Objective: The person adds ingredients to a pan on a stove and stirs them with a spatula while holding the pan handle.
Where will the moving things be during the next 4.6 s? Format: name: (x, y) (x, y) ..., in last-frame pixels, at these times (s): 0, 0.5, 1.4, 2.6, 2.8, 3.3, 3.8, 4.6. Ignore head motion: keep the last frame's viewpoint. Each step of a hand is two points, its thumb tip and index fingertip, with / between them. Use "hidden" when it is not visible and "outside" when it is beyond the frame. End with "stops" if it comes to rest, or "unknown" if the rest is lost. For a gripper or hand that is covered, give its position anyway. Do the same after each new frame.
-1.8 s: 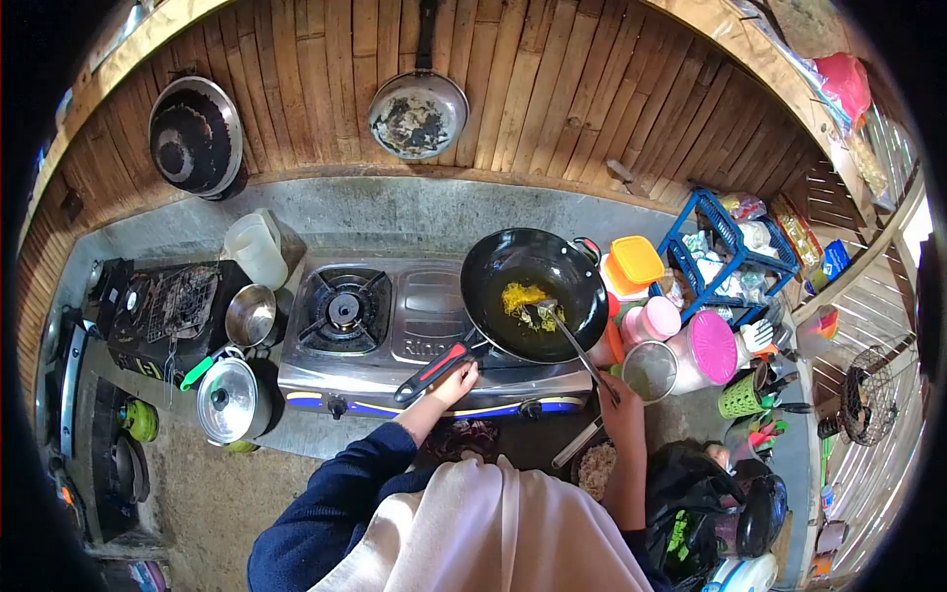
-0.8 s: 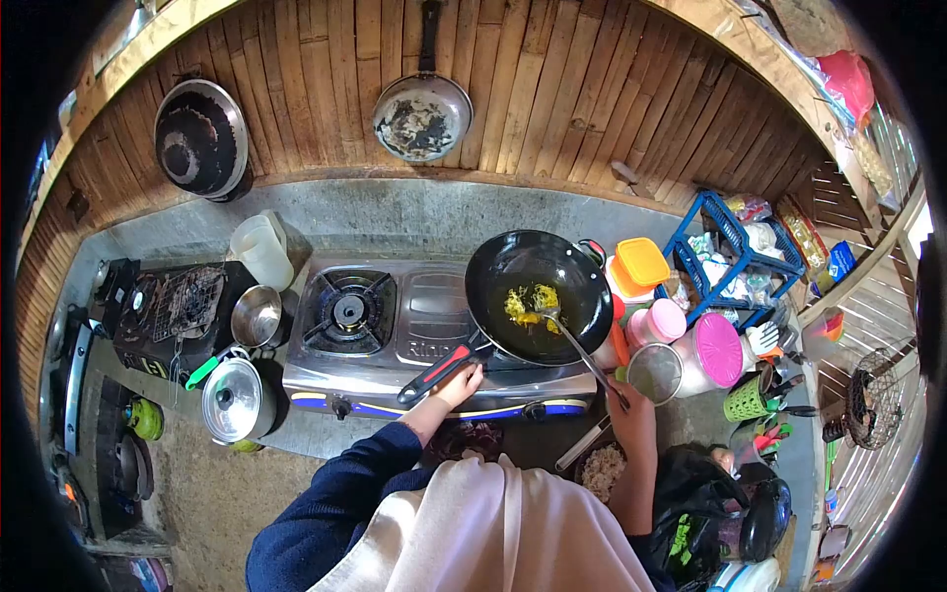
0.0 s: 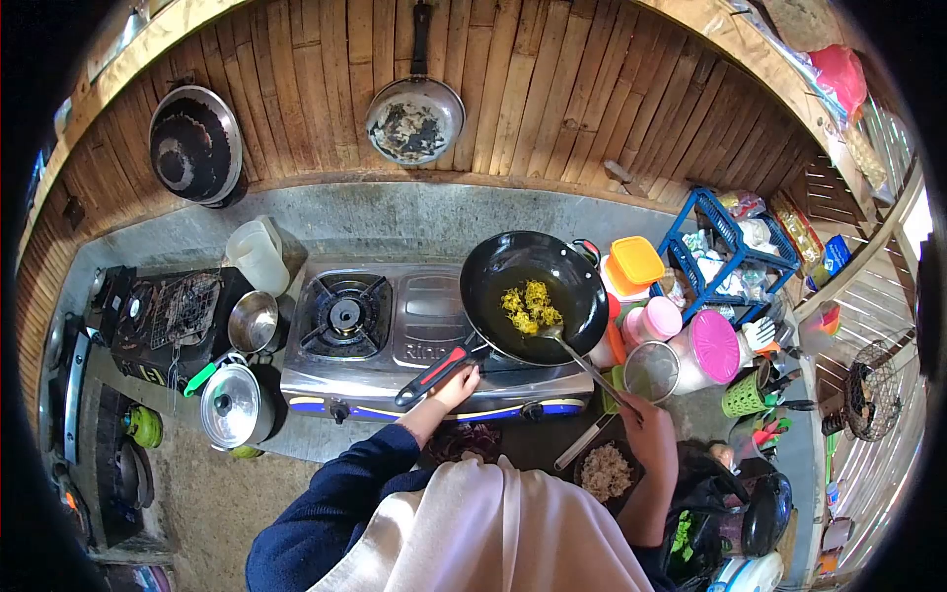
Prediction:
long-handled metal spatula: (589, 367) (555, 322) (592, 363) (575, 323) (575, 314) (582, 352) (613, 379) (564, 330)
right hand: (624, 409)/(625, 395) (583, 361)/(585, 348) (629, 408)/(630, 392) (599, 364)/(600, 354) (600, 355)/(601, 342) (615, 389)/(616, 375) (651, 419)/(651, 403) (586, 367)/(587, 355)

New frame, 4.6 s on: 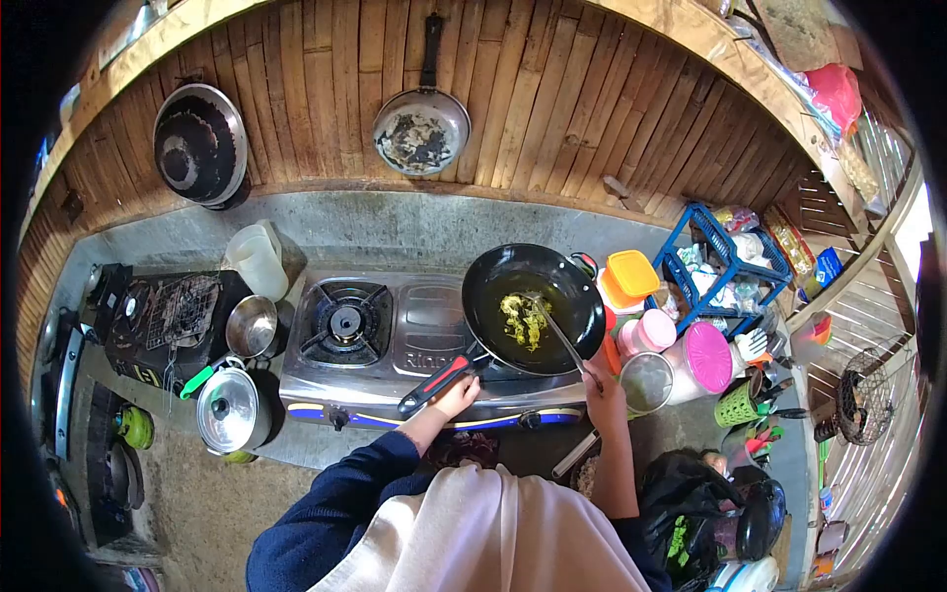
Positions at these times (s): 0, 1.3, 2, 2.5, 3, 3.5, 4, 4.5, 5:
long-handled metal spatula: (564, 340) (603, 383) (565, 324) (574, 353) (614, 392) (576, 371) (564, 331) (579, 353) (610, 387)
right hand: (585, 377)/(586, 364) (632, 420)/(635, 409) (590, 366)/(592, 357) (603, 393)/(605, 385) (646, 430)/(647, 419) (608, 414)/(608, 403) (582, 373)/(584, 361) (603, 391)/(604, 380) (645, 432)/(646, 420)

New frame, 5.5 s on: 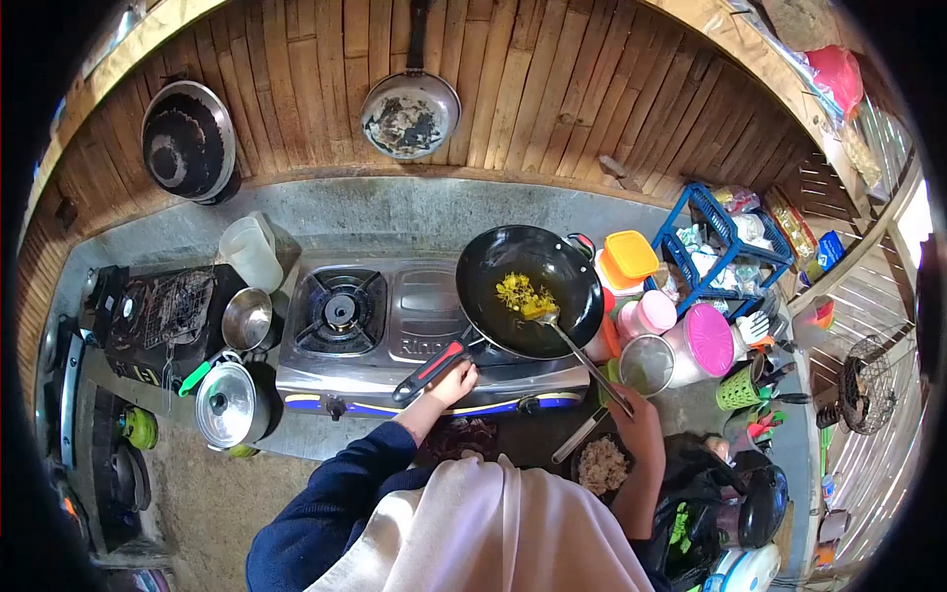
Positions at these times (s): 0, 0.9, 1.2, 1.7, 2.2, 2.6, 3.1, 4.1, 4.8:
long-handled metal spatula: (582, 357) (565, 326) (592, 351) (596, 357) (567, 310) (559, 321) (597, 368) (576, 330) (577, 341)
right hand: (614, 402)/(617, 384) (590, 368)/(593, 351) (624, 391)/(626, 376) (630, 398)/(631, 383) (594, 353)/(594, 340) (586, 358)/(587, 345) (630, 404)/(631, 388) (599, 371)/(601, 357) (603, 384)/(606, 369)

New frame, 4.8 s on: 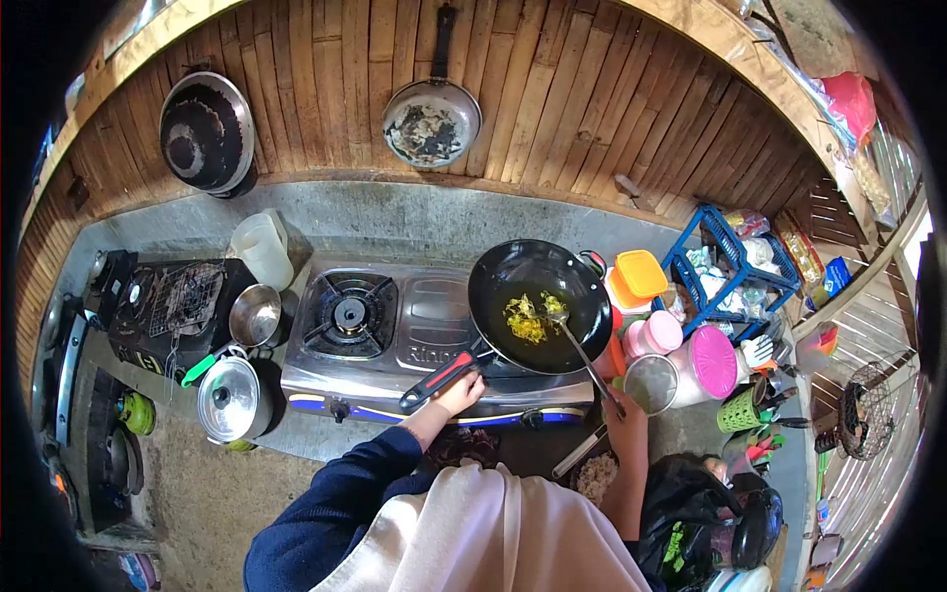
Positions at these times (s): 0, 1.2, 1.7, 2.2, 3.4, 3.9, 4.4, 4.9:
long-handled metal spatula: (584, 358) (553, 349) (572, 343) (597, 381) (574, 339) (582, 342) (607, 383) (602, 385)
right hand: (608, 401)/(612, 387) (579, 399)/(579, 383) (589, 380)/(591, 366) (629, 421)/(631, 408) (590, 377)/(594, 365) (602, 379)/(605, 366) (641, 424)/(643, 408) (634, 423)/(634, 411)

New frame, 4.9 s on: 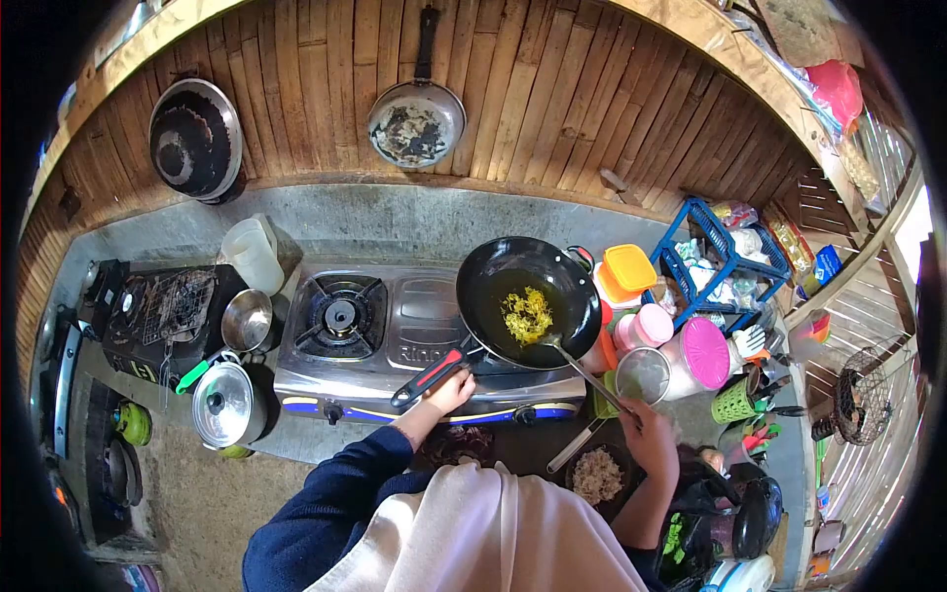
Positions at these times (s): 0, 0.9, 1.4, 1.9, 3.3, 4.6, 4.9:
long-handled metal spatula: (592, 377) (564, 326) (593, 370) (610, 381) (572, 363) (562, 331) (572, 329)
right hand: (625, 415)/(625, 403) (580, 357)/(584, 344) (623, 405)/(625, 390) (644, 418)/(646, 403) (601, 402)/(603, 387) (583, 371)/(586, 357) (591, 367)/(594, 354)

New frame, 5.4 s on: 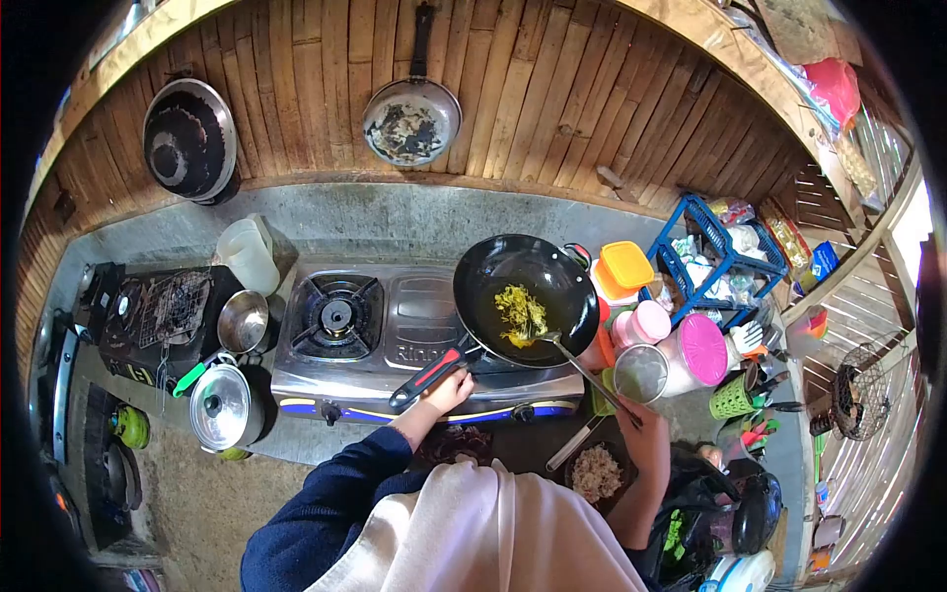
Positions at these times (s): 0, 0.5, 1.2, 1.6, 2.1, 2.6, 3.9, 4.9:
long-handled metal spatula: (590, 377) (587, 385) (558, 324) (564, 339) (587, 383) (589, 375) (568, 364) (564, 361)
right hand: (622, 413)/(625, 397) (618, 424)/(621, 408) (576, 363)/(579, 350) (587, 380)/(590, 366) (619, 423)/(620, 408) (618, 415)/(620, 402) (597, 404)/(600, 392) (589, 399)/(591, 387)

